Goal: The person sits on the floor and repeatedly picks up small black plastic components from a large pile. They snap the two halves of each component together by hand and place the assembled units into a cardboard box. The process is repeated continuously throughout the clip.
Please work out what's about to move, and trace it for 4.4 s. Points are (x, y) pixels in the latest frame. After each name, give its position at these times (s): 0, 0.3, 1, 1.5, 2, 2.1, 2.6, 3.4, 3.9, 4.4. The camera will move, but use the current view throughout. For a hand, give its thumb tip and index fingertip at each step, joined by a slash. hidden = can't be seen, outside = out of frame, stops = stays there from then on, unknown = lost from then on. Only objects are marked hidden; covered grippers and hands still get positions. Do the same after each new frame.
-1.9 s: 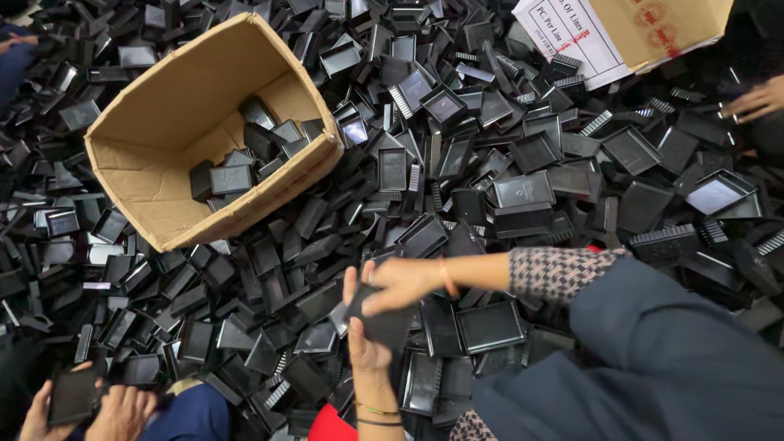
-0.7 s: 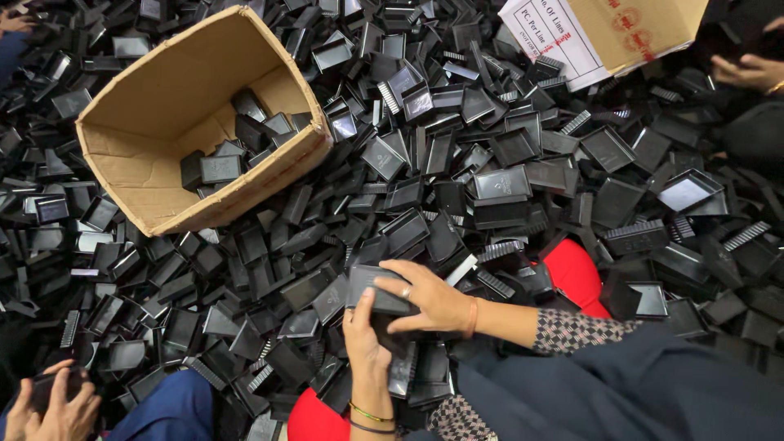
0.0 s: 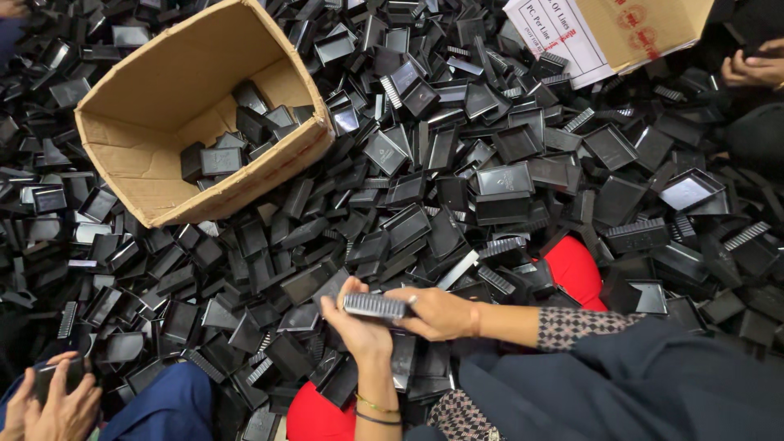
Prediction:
black plastic case with ribbed edge: (375, 306) (362, 321) (245, 113) (245, 113) (245, 113) (245, 113) (245, 113) hidden hidden hidden
black plastic half with ribbed edge: hidden hidden hidden (355, 260) (374, 280) (371, 287) (381, 311) hidden hidden hidden
black plastic tray half: hidden hidden (341, 291) (350, 345) (371, 310) (368, 313) (380, 320) hidden hidden hidden
black plastic tray half: hidden hidden hidden hidden hidden hidden hidden (344, 287) (408, 324) (403, 298)
left hand: (323, 305)/(355, 289) (302, 348)/(318, 312) (328, 311)/(357, 300) (314, 319)/(319, 317) (334, 289)/(355, 269) (319, 305)/(342, 276) (323, 299)/(364, 300) (329, 291)/(320, 282) (382, 303)/(383, 293) (377, 283)/(380, 267)
right hand: (400, 331)/(383, 304) (392, 325)/(365, 303) (355, 261)/(359, 253) (375, 266)/(379, 261) (383, 306)/(370, 268) (382, 305)/(366, 274) (407, 338)/(387, 305) (383, 258)/(389, 253) (358, 234)/(359, 231) (419, 287)/(410, 263)

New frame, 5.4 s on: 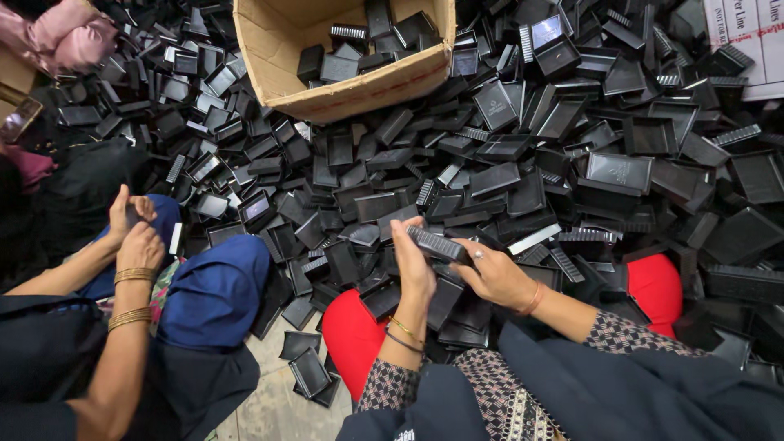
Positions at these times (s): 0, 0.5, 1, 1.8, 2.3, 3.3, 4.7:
black plastic tray half: (398, 222) (398, 222) (398, 222) (385, 259) (400, 248) hidden hidden
left hand: (390, 228)/(416, 227) (317, 242)/(339, 215) (380, 245)/(406, 246) (340, 245)/(368, 225) (364, 235)/(387, 213) (358, 240)/(362, 219) (409, 225)/(419, 218)

